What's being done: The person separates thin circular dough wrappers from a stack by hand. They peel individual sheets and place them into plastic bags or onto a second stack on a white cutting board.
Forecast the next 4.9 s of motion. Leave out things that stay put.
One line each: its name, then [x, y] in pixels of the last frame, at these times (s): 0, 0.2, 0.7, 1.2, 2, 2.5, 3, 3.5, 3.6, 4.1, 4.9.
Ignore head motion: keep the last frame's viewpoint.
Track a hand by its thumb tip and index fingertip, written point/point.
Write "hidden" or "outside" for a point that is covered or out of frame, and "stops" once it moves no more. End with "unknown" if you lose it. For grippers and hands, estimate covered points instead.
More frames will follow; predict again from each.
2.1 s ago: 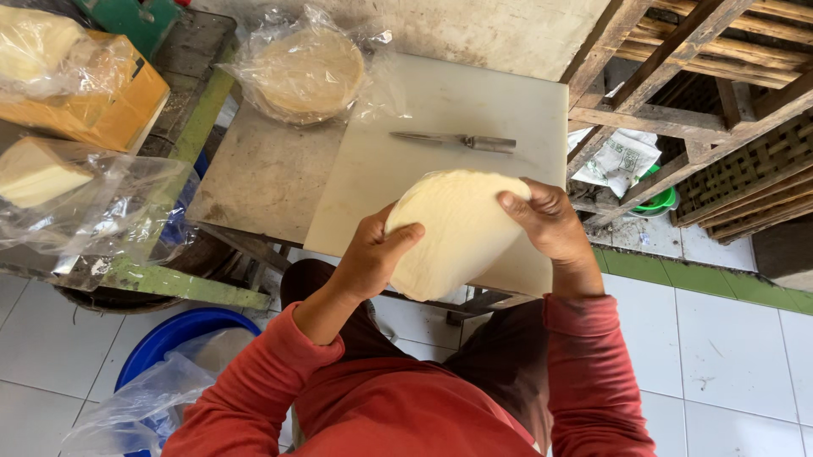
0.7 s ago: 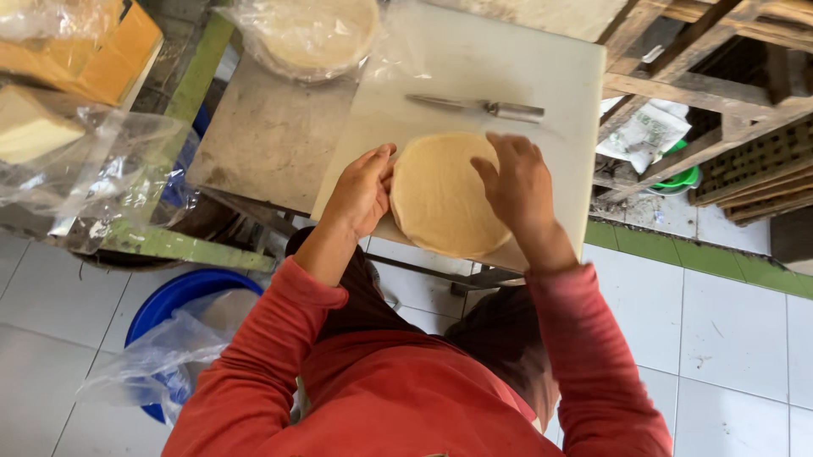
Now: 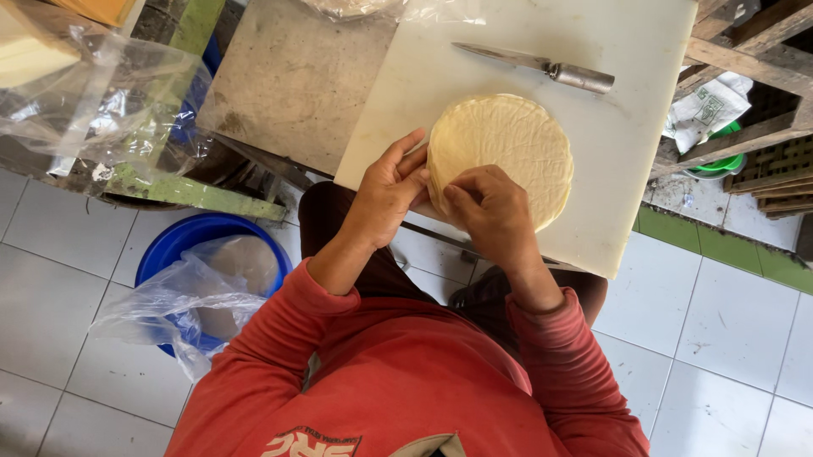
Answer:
stack of round dough wrappers: [500, 163] [498, 161] [501, 162] [500, 164] [500, 162] [501, 165] [502, 169] [502, 173] [504, 172] [500, 176] [482, 170]
left hand: [426, 169]/[425, 133] [432, 173]/[426, 133] [439, 173]/[434, 131] [444, 175]/[428, 123] [450, 178]/[443, 165] [449, 182]/[441, 181] [448, 183]/[440, 169] [449, 167]/[434, 170] [448, 168]/[434, 169] [452, 158]/[427, 121] [452, 139]/[442, 146]
right hand: [450, 191]/[454, 189] [451, 189]/[453, 187] [451, 188]/[453, 188] [465, 183]/[468, 182] [473, 180]/[474, 179] [480, 177]/[482, 179] [470, 165]/[469, 163] [493, 162]/[495, 161] [499, 160]/[503, 159] [471, 139]/[476, 139] [485, 135]/[484, 139]

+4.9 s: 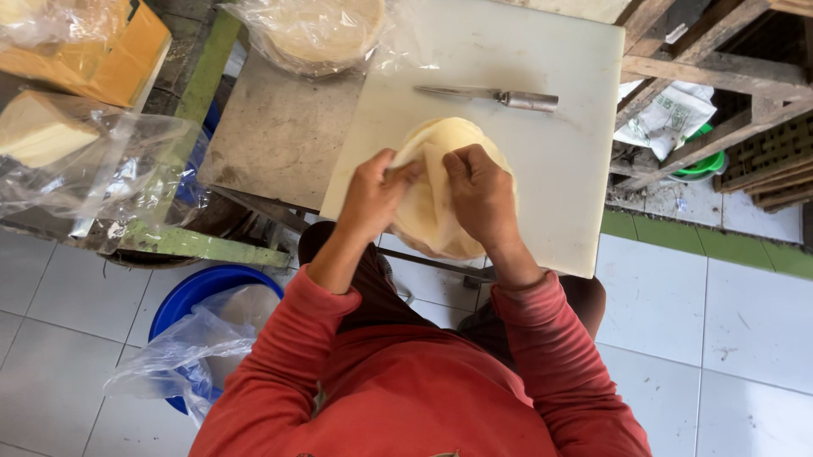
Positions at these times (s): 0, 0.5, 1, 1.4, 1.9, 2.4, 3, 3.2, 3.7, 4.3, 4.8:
stack of round dough wrappers: [450, 190] [389, 174] [388, 174] [375, 181] stops
thin round dough wrapper: [457, 184] [469, 177] [582, 177] [515, 233] [532, 227] [555, 233] [522, 197] [514, 196] [512, 201] [514, 192] [514, 192]
left hand: [419, 167]/[412, 175] [353, 154]/[334, 156] [351, 154]/[319, 131] [407, 163]/[502, 171] [490, 207]/[502, 174] [505, 242]/[533, 214] [476, 223]/[472, 173] [471, 231]/[464, 184] [479, 236]/[464, 184] [311, 231]/[299, 219] [313, 223]/[313, 212]
right hand: [447, 159]/[449, 163] [520, 145]/[520, 152] [650, 114]/[641, 127] [597, 157]/[590, 159] [583, 218]/[576, 209] [633, 225]/[621, 219] [548, 165]/[561, 121] [560, 167]/[564, 134] [565, 158]/[582, 134] [346, 252]/[342, 233] [319, 227]/[325, 219]

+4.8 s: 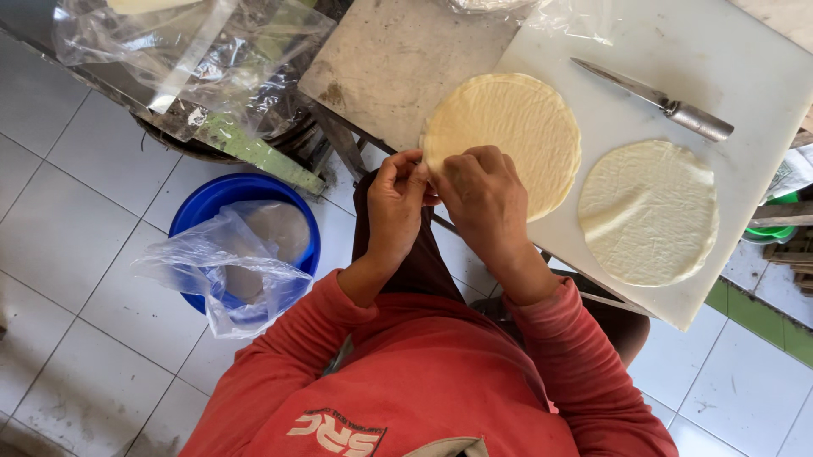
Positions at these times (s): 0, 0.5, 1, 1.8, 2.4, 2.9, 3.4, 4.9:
stack of round dough wrappers: [502, 146] [504, 147] [504, 142] [504, 145] [506, 148] [492, 139] [516, 147] [524, 151]
thin round dough wrapper: [502, 145] [505, 145] [513, 139] [517, 141] [523, 137] [533, 138] [616, 164] [713, 361]
left hand: [423, 165]/[424, 153] [438, 160]/[430, 152] [450, 136]/[452, 137] [449, 137]/[451, 135] [502, 141]/[500, 76] [484, 134]/[472, 85] [475, 140]/[476, 86] [652, 342]/[646, 329]
right hand: [441, 175]/[451, 169] [438, 167]/[451, 164] [462, 148]/[463, 145] [492, 137]/[488, 133] [527, 120]/[512, 122] [560, 100]/[553, 104] [696, 123]/[684, 126] [755, 404]/[761, 375]

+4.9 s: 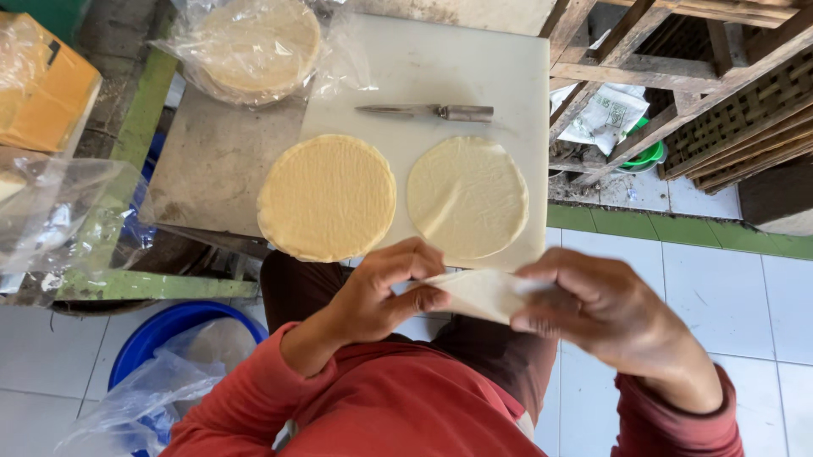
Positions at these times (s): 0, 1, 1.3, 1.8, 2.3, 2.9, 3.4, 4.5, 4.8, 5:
stack of round dough wrappers: [327, 198] [327, 198] [327, 198] [327, 198] [327, 198] [327, 198] [308, 193] [311, 193] [316, 195] [322, 196]
thin round dough wrapper: [488, 293] [463, 210] [465, 199] [466, 195] stops
left hand: [442, 302]/[435, 293] [424, 173]/[417, 167] [418, 195]/[407, 143] [418, 198]/[414, 152] [409, 193]/[410, 154] [250, 235]/[255, 226] [271, 234]/[279, 228] [269, 224]/[264, 222] [279, 209]/[240, 186] [287, 202]/[262, 179]
right hand: [525, 312]/[521, 286] [506, 184]/[520, 160] [504, 199]/[526, 154] [511, 209]/[522, 166] [508, 211]/[525, 169] [321, 241]/[324, 225] [263, 235]/[272, 231] [290, 216]/[297, 216] [295, 220]/[301, 215] [279, 203]/[294, 187]

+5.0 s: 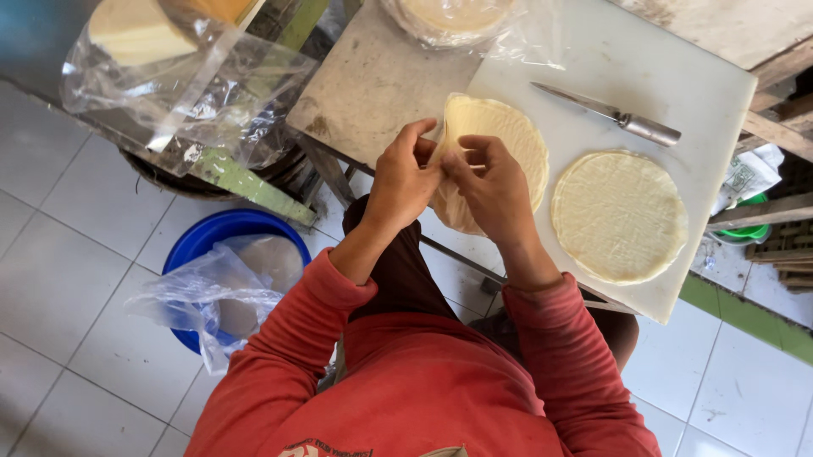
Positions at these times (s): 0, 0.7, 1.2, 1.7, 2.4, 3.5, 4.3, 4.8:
thin round dough wrapper: [493, 160] [511, 155] [504, 158] [565, 171] outside [614, 279] [610, 222] [607, 222]
left hand: [451, 157]/[430, 122] [469, 144]/[455, 121] [478, 145]/[473, 125] [458, 120]/[456, 113] [585, 207]/[589, 106] [603, 242]/[594, 248] [577, 175]/[596, 147] [562, 161]/[584, 138]
right hand: [450, 157]/[463, 145] [470, 137]/[477, 128] [486, 131]/[499, 125] [625, 143]/[627, 142] outside [700, 283]/[702, 278] [683, 232]/[716, 205] [689, 234]/[715, 208]

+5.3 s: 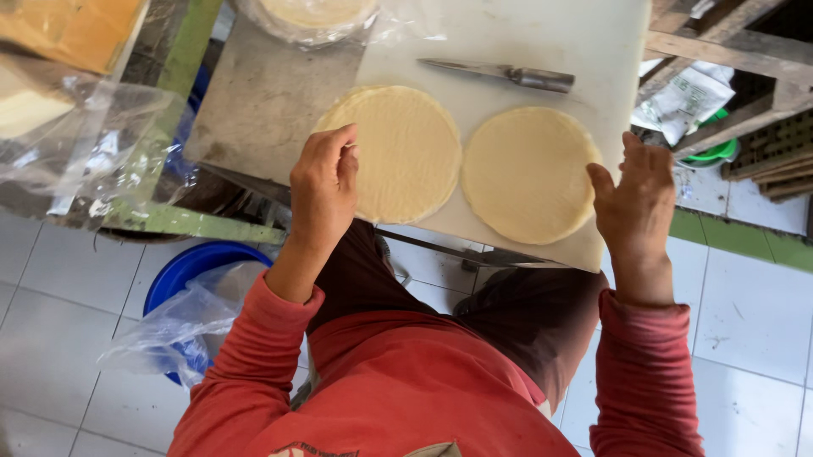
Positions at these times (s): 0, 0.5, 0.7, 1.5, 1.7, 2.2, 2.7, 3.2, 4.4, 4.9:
stack of round dough wrappers: [389, 154] [374, 146] [372, 151] [365, 149] [367, 148] [368, 146] [369, 143] [367, 149] [376, 138] [351, 140]
thin round dough wrapper: hidden [371, 144] [370, 149] [370, 144] [372, 145] [374, 143] [376, 139] [385, 142] [510, 85] [491, 157]
left hand: [350, 151]/[352, 129] [317, 193]/[318, 186] [323, 199]/[318, 189] [338, 189]/[331, 180] [355, 197]/[337, 181] [348, 188]/[343, 178] [337, 184]/[327, 170] [335, 195]/[344, 162] [386, 159]/[377, 123] [401, 171]/[437, 142]
right hand: [593, 168]/[626, 135] [334, 208]/[333, 191] [326, 207]/[321, 197] [359, 180]/[360, 181] [359, 182]/[360, 183] [360, 181]/[357, 179] [362, 185]/[369, 190] [335, 140]/[358, 139] outside/[582, 11] [468, 208]/[472, 195]

